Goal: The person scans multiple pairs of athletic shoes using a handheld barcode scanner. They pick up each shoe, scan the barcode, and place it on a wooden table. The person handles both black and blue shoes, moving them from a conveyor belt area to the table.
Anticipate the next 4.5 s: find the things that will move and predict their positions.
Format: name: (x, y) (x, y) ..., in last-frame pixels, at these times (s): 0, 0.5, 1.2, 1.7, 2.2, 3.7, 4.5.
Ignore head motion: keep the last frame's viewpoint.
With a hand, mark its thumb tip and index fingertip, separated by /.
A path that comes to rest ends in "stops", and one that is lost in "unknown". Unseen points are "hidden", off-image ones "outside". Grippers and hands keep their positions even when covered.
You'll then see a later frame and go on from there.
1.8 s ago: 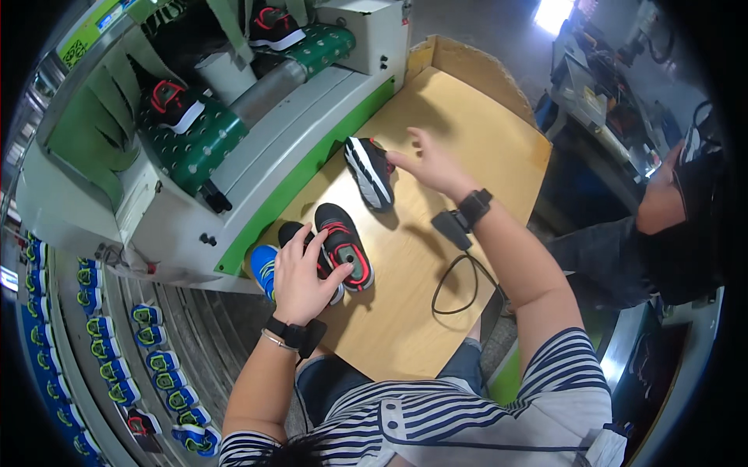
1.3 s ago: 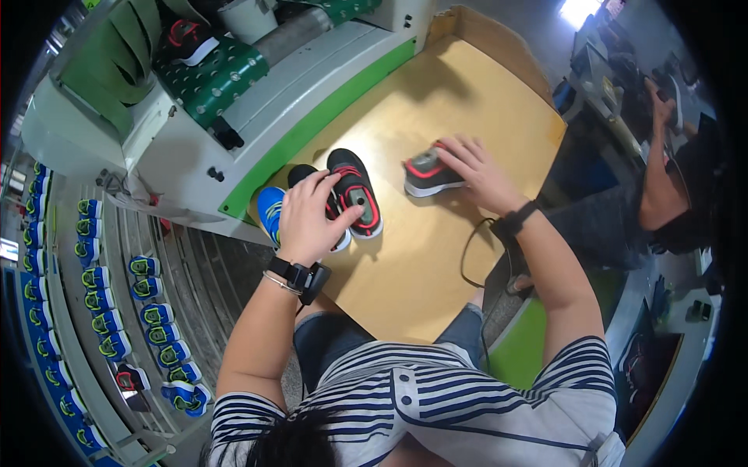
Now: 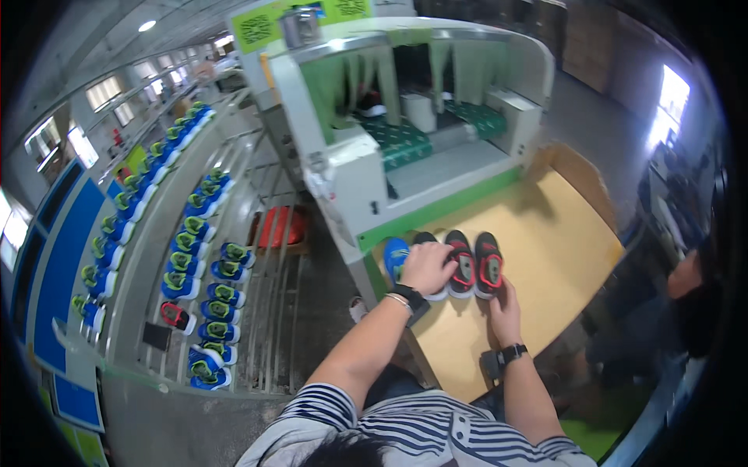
black and red sneaker: hidden (522, 197) (522, 197) (531, 215) (447, 157) (384, 115) (384, 115)
black and red sneaker: hidden hidden hidden hidden hidden (583, 212) (544, 202)
left hand: (454, 265)/(450, 251) (448, 265)/(443, 250) (448, 268)/(444, 252) (453, 266)/(448, 242) (452, 179)/(432, 149) (457, 267)/(446, 248) (459, 269)/(448, 250)
right hand: (492, 298)/(498, 276) (488, 297)/(495, 278) (527, 231)/(541, 219) (545, 197)/(550, 203) (486, 257)/(501, 233) (481, 333)/(489, 302) (550, 221)/(564, 218)

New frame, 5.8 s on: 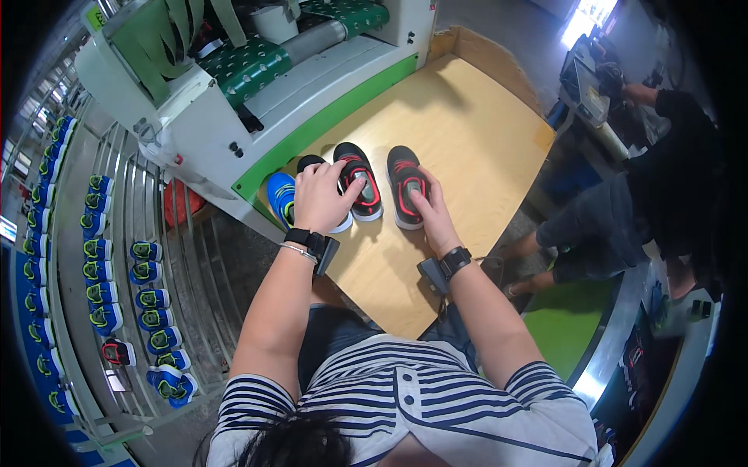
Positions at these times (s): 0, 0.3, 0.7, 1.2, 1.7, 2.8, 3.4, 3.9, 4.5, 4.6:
black and red sneaker: hidden hidden (444, 79) (444, 79) (444, 79) (441, 78) (470, 188) (438, 191) (438, 209) (438, 209)
black and red sneaker: hidden hidden hidden hidden hidden hidden hidden (459, 81) (459, 81) (426, 72)
right hand: (414, 189)/(421, 168) (411, 192)/(418, 170) (411, 192)/(417, 171) (412, 193)/(417, 171) (419, 192)/(420, 171) (454, 98)/(470, 88) (512, 180)/(510, 166) (431, 209)/(449, 172) (434, 119)/(433, 95) (418, 102)/(416, 78)

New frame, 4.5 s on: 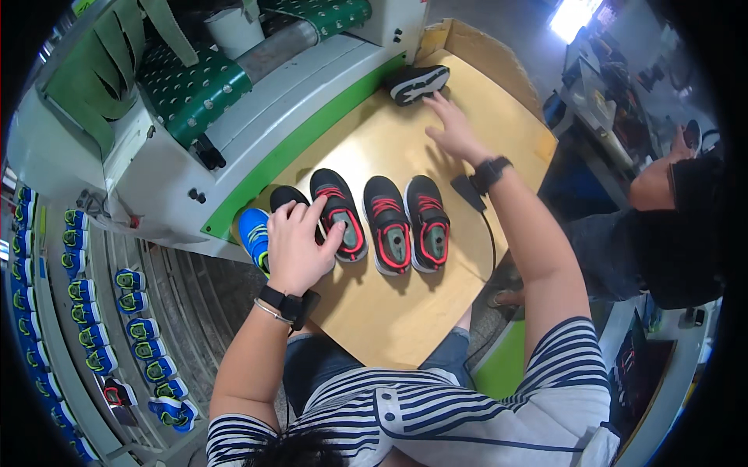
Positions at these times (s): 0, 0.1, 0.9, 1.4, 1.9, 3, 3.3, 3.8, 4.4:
black and red sneaker: (428, 222) (428, 222) (428, 222) (428, 222) (425, 196) outside outside stops
black and red sneaker: (417, 84) (419, 83) (437, 114) (372, 196) (299, 179) (184, 64) stops
black and red sneaker: hidden hidden hidden hidden hidden (439, 81) (439, 81) (466, 207) (202, 89)
left hand: (340, 227)/(322, 200) (340, 229)/(322, 201) (341, 228)/(324, 201) (330, 198)/(399, 183) (252, 189)/(330, 173) (287, 165)/(305, 137) (359, 245)/(343, 195) (306, 168)/(357, 177) (174, 101)/(221, 81)
right hand: (425, 131)/(424, 102) (407, 111)/(405, 82) (438, 108)/(450, 94) (420, 228)/(433, 138) (418, 247)/(418, 222) outside (381, 68)/(411, 29) (465, 207)/(486, 169) (395, 249)/(418, 201)

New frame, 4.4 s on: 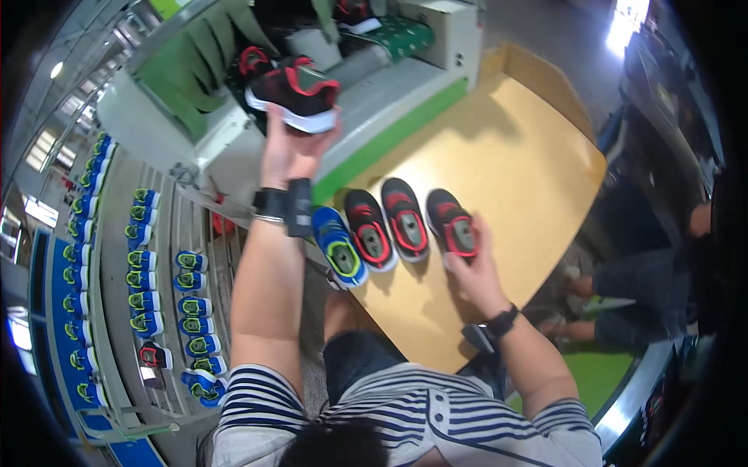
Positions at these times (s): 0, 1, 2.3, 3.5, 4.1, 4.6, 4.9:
black and red sneaker: (451, 224) (386, 11) (386, 11) hidden hidden hidden hidden
black and red sneaker: (292, 97) (272, 86) (272, 86) hidden hidden hidden hidden
black and red sneaker: hidden (456, 121) (452, 227) stops
black and red sneaker: hidden hidden hidden (484, 109) (484, 109) (511, 108) (477, 139)
left hand: (264, 104)/(306, 92) (355, 168)/(367, 154) (382, 214)/(376, 185) (390, 223)/(379, 193) (407, 232)/(393, 200) (418, 236)/(404, 198) (415, 237)/(399, 203)
right hand: (451, 254)/(476, 212) (464, 238)/(462, 214) (425, 259)/(445, 219) (429, 267)/(441, 233) (460, 263)/(468, 238) (481, 114)/(500, 94) (489, 155)/(490, 128)

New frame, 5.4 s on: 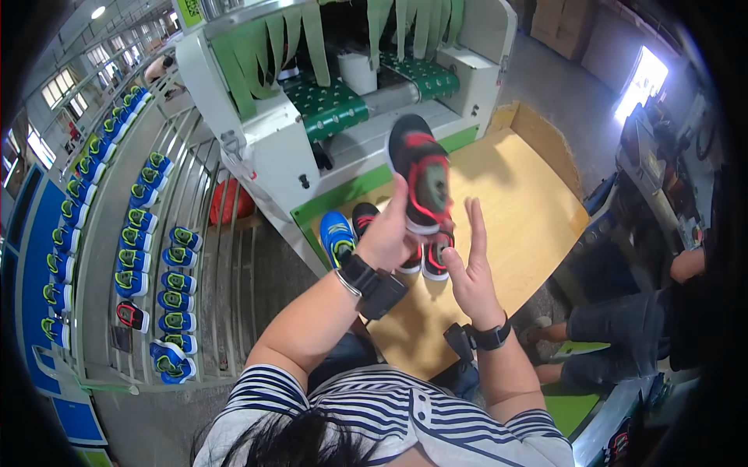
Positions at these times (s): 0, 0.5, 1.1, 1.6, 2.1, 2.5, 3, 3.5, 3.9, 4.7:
black and red sneaker: (437, 253) (453, 227) (404, 54) (404, 54) (404, 54) hidden hidden hidden hidden hidden
black and red sneaker: (421, 173) (323, 81) (323, 81) (323, 81) (323, 81) (323, 81) hidden hidden hidden hidden
black and red sneaker: hidden hidden hidden (497, 140) (487, 145) (444, 222) (436, 232) stops
left hand: (392, 172)/(437, 182) (330, 124)/(364, 129) (392, 245)/(385, 222) (388, 245)/(383, 224) (385, 248)/(382, 226) (386, 241)/(383, 223) (371, 221)/(364, 204) (373, 220)/(365, 202) (371, 219)/(364, 202) (386, 231)/(378, 214)
right hand: (443, 247)/(473, 203) (458, 236)/(479, 213) (407, 114)/(401, 91) (458, 160)/(471, 140) (471, 163)/(478, 154) (453, 256)/(449, 248) (419, 322)/(439, 286) stops

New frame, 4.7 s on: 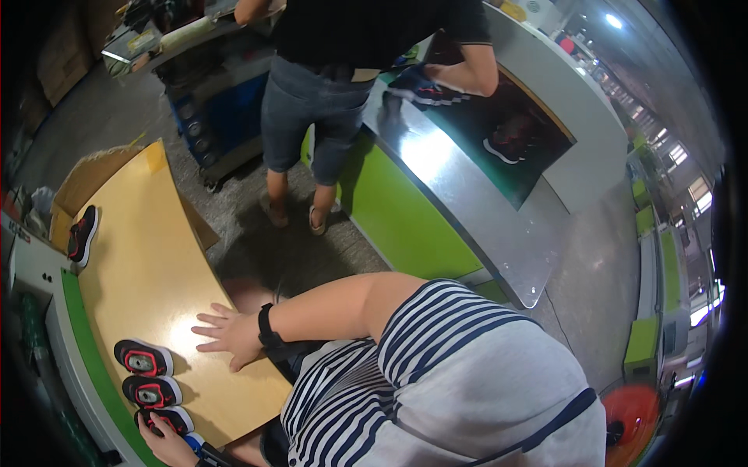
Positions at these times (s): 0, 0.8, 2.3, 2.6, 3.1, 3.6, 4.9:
black and red sneaker: (82, 236) (82, 236) (91, 236) (88, 293) (85, 313) hidden hidden
left hand: (151, 413)/(141, 414) (150, 413)/(138, 413) (172, 418)/(155, 417) (171, 417)/(154, 415) (145, 406)/(125, 412) unknown
right hand: (234, 372)/(199, 349) (230, 373)/(197, 349) (79, 265)/(78, 243) (93, 296)/(85, 296) (108, 306)/(84, 294) (168, 382)/(132, 344) (120, 348)/(115, 345)

